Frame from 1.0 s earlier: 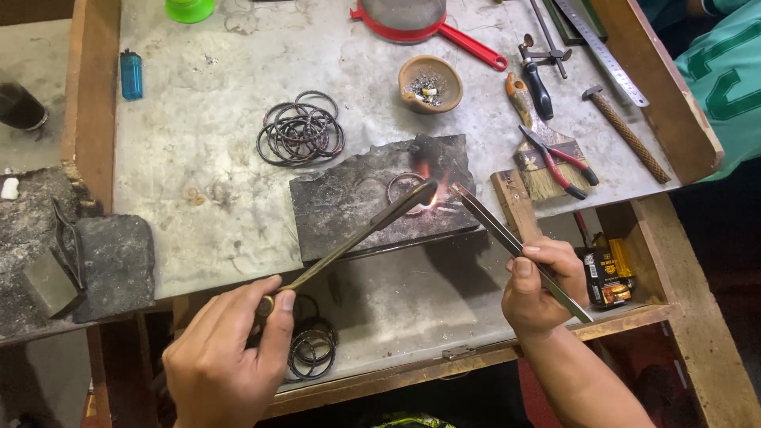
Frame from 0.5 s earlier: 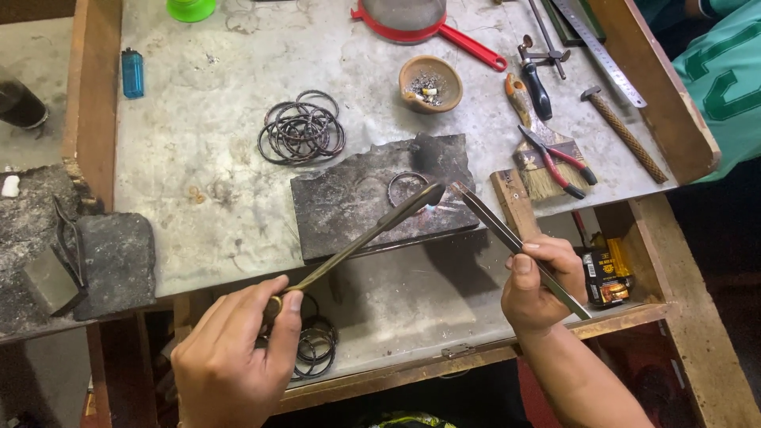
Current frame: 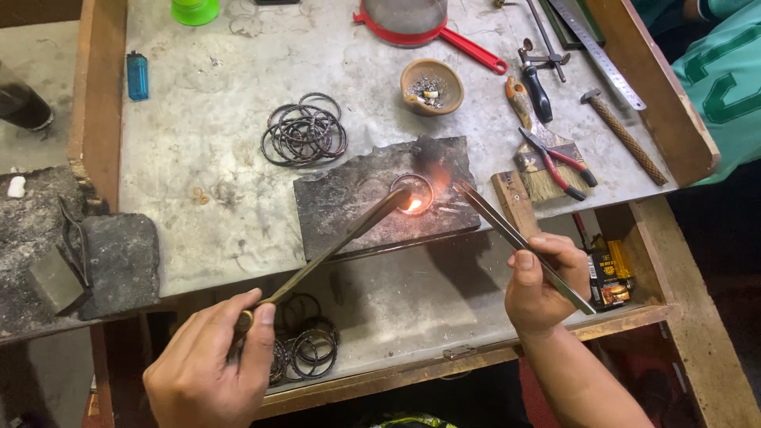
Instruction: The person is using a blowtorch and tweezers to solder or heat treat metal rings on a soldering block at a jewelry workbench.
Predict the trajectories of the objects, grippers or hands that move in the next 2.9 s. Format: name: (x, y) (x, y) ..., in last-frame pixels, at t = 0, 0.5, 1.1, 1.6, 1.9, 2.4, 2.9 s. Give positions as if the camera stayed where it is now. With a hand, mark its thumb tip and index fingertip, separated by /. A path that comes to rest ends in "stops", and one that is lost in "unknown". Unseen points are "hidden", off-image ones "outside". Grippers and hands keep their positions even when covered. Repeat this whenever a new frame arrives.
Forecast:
brass blowtorch: (331, 251) (122, 207) (14, 222) (64, 197) (62, 216) (81, 216) (131, 196)
metal tweezers: (521, 246) (505, 207) (405, 116) (367, 326) (352, 336) (370, 331) (458, 294)
dark metal ring: hidden hidden hidden hidden (295, 355) (291, 350) (352, 291)
left hand: (264, 303)/(257, 293) (101, 316)/(99, 309) (23, 349)/(22, 334) (37, 343)/(51, 321) (31, 355)/(43, 333) (40, 355)/(54, 332) (79, 344)/(86, 327)
right hand: (528, 252)/(537, 246) (493, 204)/(496, 194) (397, 116)/(403, 112) (355, 337)/(356, 324) (342, 345)/(341, 333) (362, 337)/(360, 328) (439, 304)/(439, 290)

